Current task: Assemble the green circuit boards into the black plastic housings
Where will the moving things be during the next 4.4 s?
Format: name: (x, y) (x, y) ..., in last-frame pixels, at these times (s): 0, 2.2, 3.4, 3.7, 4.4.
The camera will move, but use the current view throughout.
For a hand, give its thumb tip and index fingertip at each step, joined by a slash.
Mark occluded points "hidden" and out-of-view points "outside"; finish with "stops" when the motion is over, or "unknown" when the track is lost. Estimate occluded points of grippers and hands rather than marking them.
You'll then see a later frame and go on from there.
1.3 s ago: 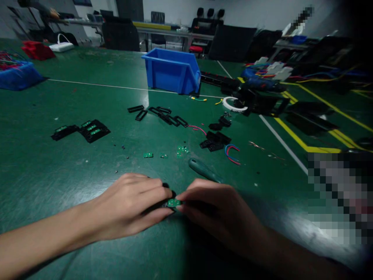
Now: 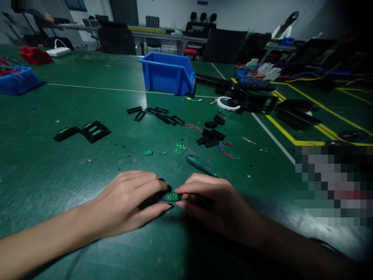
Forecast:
left hand: (164, 205)/(168, 193) (159, 202)/(162, 202) (162, 204)/(173, 198) (160, 207)/(169, 203) (165, 203)/(171, 193)

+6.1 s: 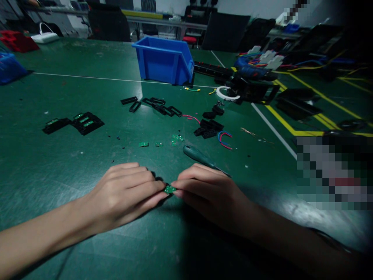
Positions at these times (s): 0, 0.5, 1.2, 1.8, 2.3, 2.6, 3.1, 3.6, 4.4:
left hand: (158, 196)/(164, 191) (160, 195)/(167, 189) (165, 190)/(159, 193) (154, 204)/(161, 195) (158, 208)/(163, 204) (157, 207)/(158, 208) (157, 206)/(153, 210) (159, 205)/(153, 209) (161, 205)/(153, 207)
right hand: (180, 195)/(178, 196) (180, 196)/(177, 195) (181, 192)/(180, 196) (180, 196)/(180, 199) (180, 194)/(180, 199) (180, 196)/(179, 200) (184, 205)/(177, 201) (193, 214)/(174, 203) (185, 215)/(172, 200)

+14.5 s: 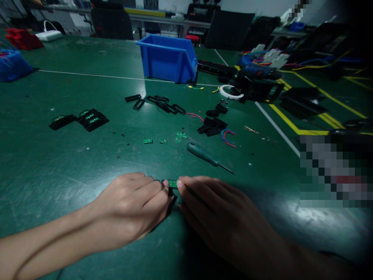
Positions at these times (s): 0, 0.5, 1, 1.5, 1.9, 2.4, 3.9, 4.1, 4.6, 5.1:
small green circuit board: (173, 184) (172, 183) (172, 181) (168, 176) (164, 177) (164, 171) stops
black plastic housing: (172, 186) (172, 185) (171, 183) (168, 178) (164, 180) (164, 174) stops
left hand: (167, 199)/(161, 207) (167, 199)/(161, 207) (168, 197)/(159, 201) (161, 189)/(156, 186) (157, 187)/(153, 185) (155, 183)/(154, 182) (151, 185)/(163, 173) stops
right hand: (188, 207)/(177, 195) (188, 207)/(177, 197) (186, 201)/(176, 185) (178, 194)/(175, 181) (172, 193)/(174, 181) (172, 189)/(174, 180) (174, 191)/(172, 177) (174, 192)/(173, 178) (175, 191)/(171, 176) (175, 190)/(171, 175)

